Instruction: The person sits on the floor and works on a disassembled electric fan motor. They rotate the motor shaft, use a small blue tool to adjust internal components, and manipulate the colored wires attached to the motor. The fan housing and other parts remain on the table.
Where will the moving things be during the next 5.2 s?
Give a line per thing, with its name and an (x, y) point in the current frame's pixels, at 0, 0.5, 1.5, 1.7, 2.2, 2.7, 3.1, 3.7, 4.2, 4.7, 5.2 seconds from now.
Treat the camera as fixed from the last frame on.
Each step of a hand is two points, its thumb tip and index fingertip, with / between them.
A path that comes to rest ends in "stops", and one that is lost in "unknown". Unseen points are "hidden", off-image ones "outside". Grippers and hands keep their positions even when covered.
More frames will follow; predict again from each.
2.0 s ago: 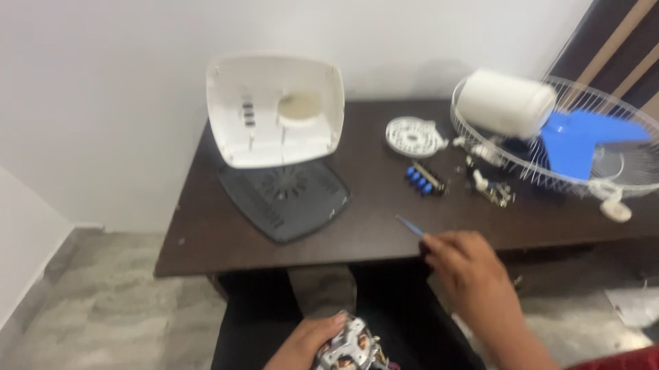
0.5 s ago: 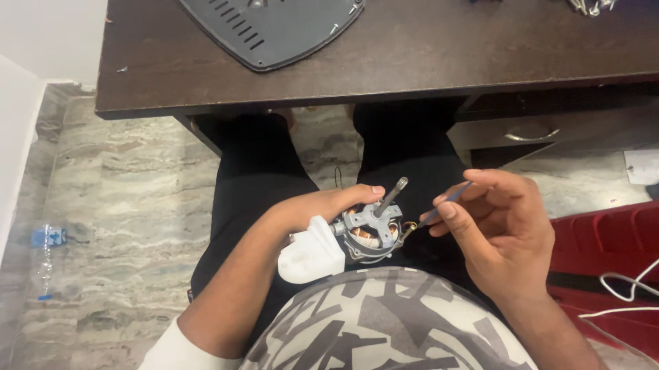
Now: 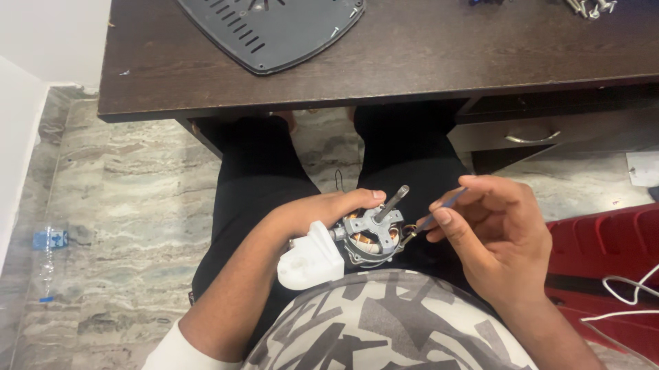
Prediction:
metal fan motor with white bracket: (370, 235) (371, 236) (371, 235) (371, 238) (370, 236) (373, 234) (376, 235) (377, 238) (380, 242) stops
small blue screwdriver: (441, 210) (438, 218) (425, 226) (432, 225) (438, 217) (446, 214) (447, 223) (434, 232) (440, 233) (437, 240) (443, 236)
left hand: (380, 194)/(383, 225) (383, 196)/(381, 231) (384, 195)/(377, 231) (383, 195)/(376, 233) (379, 192)/(375, 230) (381, 191)/(368, 234) (384, 194)/(365, 236) (385, 197)/(362, 238) (386, 200)/(357, 240) (383, 205)/(389, 210) (386, 198)/(388, 175)
right hand: (444, 214)/(464, 181) (457, 211)/(458, 190) (432, 215)/(445, 185) (438, 211)/(444, 186) (456, 209)/(448, 197) (458, 207)/(473, 199) (462, 218)/(472, 213) (477, 249)/(442, 222) (455, 249)/(445, 222) (467, 255)/(448, 233) (454, 240)/(462, 233)

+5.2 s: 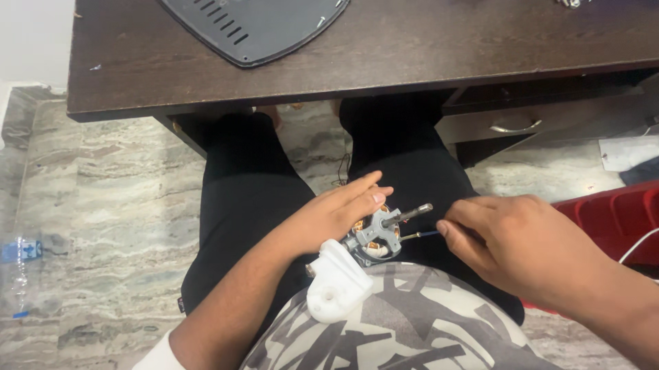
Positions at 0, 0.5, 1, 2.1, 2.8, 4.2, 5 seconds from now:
metal fan motor with white bracket: (373, 238) (373, 238) (368, 237) (354, 224) (353, 220) (341, 205) (358, 233)
small blue screwdriver: (432, 232) (425, 235) (424, 229) (383, 178) (388, 170) (366, 144) (401, 179)
long metal bolt: (410, 237) (408, 238) (405, 236) hidden (389, 203) (376, 184) (397, 216)
left hand: (375, 197)/(375, 173) (377, 198)/(390, 193) (378, 196)/(386, 210) (348, 179)/(365, 184) (350, 173)/(359, 190) (337, 153)/(354, 165) (352, 186)/(371, 200)
right hand: (443, 236)/(451, 229) (462, 257)/(438, 235) (460, 249)/(445, 232) (396, 192)/(389, 190) (392, 185)/(390, 185) (374, 164)/(364, 156) (393, 196)/(403, 192)

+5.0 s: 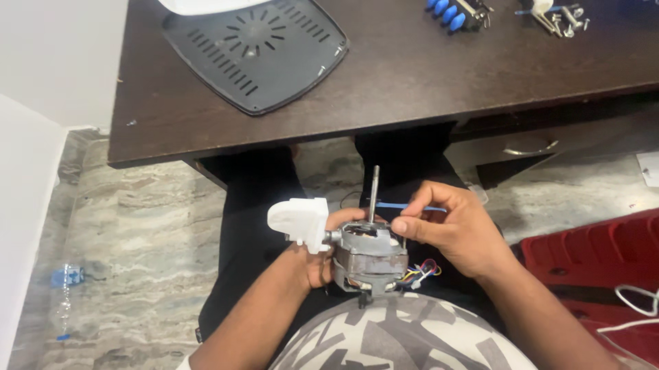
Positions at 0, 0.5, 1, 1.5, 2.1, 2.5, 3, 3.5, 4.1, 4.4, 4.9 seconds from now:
small blue screwdriver: (406, 207) (392, 203) (403, 201) (401, 207) (398, 210) (395, 209) (394, 208) (395, 201) (388, 207) (394, 209) (394, 212)
right hand: (399, 223)/(409, 220) (404, 216)/(396, 216) (413, 204)/(408, 217) (398, 221)/(406, 229) (395, 226)/(406, 231) (404, 221)/(404, 228) (406, 221)/(400, 225) (408, 223)/(398, 220) (407, 232)/(398, 231) (403, 234)/(404, 238) (402, 236)/(408, 242)

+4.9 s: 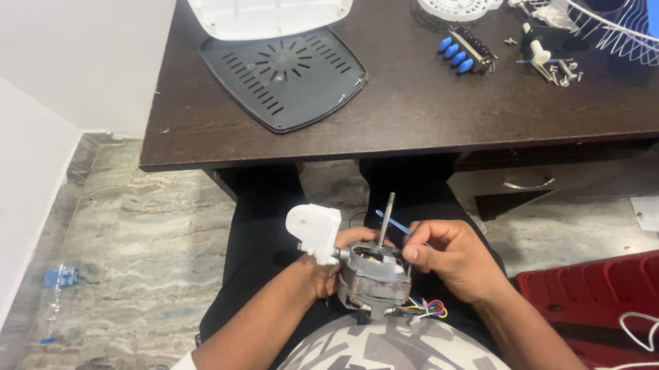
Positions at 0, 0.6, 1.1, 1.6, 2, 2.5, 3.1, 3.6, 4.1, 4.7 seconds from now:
right hand: (408, 251)/(413, 257) (406, 250)/(417, 259) (411, 250)/(406, 252) (412, 249)/(404, 243) (403, 249)/(411, 246) (404, 249)/(411, 247) (408, 250)/(404, 244) (408, 251)/(405, 244) (412, 254)/(406, 247) (414, 257)/(409, 250)

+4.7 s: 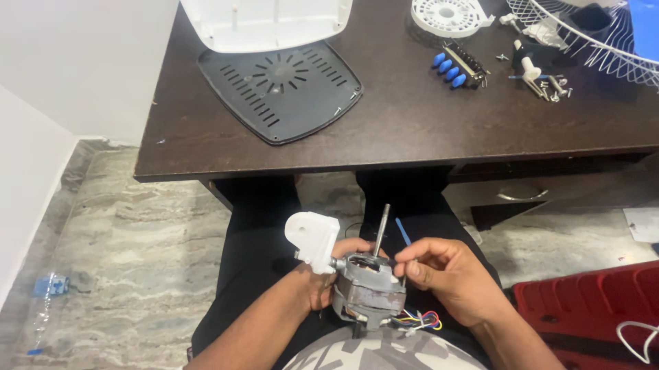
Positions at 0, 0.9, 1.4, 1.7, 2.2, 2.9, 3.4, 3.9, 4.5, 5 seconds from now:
metal fan motor with white bracket: (369, 291) (366, 291) (366, 292) (367, 293) (369, 290) (362, 304) (368, 300) (369, 291) (360, 285) (361, 289)
small blue screwdriver: (405, 234) (404, 234) (403, 233) (401, 232) (406, 228) (397, 250) (400, 242) (409, 236) (392, 228) (380, 213)
long metal bolt: (404, 280) (401, 276) (401, 274) (402, 276) (404, 277) hidden hidden (396, 279) (383, 264) (382, 270)
left hand: (368, 244)/(384, 260) (368, 247)/(384, 261) (367, 248)/(383, 260) (369, 248)/(384, 261) (371, 249)/(385, 261) (274, 209)/(300, 207) (374, 335)/(372, 254) (376, 335)/(372, 255) (380, 334)/(366, 252) (375, 342)/(367, 252)
right hand: (409, 267)/(404, 261) (407, 271)/(398, 259) (406, 271)/(399, 264) (400, 272)/(402, 267) (405, 266)/(403, 262) (395, 284)/(390, 285) (394, 272)/(391, 274) (401, 266)/(394, 257) (390, 257)/(381, 248) (383, 257)/(383, 261)

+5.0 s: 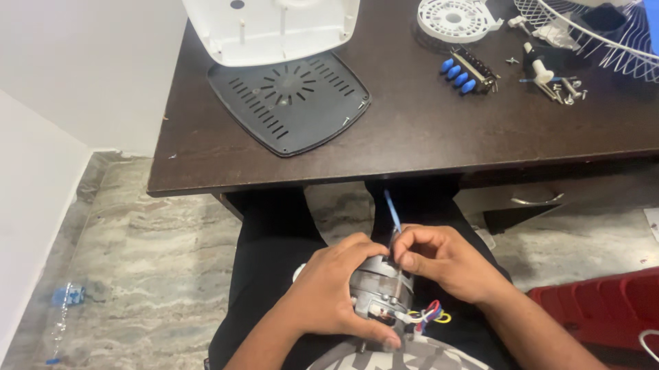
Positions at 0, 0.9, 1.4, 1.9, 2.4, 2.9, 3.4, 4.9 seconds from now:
metal fan motor with white bracket: (377, 292) (367, 311) (374, 308) (375, 306) (369, 308) stops
small blue screwdriver: (394, 215) (413, 271) (396, 293) (408, 249) (394, 263) (397, 262) (391, 264) hidden
long metal bolt: (397, 272) (400, 277) (401, 280) (400, 284) (394, 297) stops
left hand: (393, 345)/(382, 254) (389, 324)/(389, 282) (404, 318)/(382, 266) (385, 337)/(382, 266) (367, 341)/(378, 242) (367, 340)/(384, 243) (366, 341)/(385, 243) (361, 344)/(385, 279)
right hand: (398, 259)/(398, 263) (422, 325)/(411, 315) outside/(407, 341) (425, 288)/(415, 270) (401, 294)/(403, 283) (401, 297)/(400, 280) (402, 298)/(395, 279) (416, 276)/(402, 271)

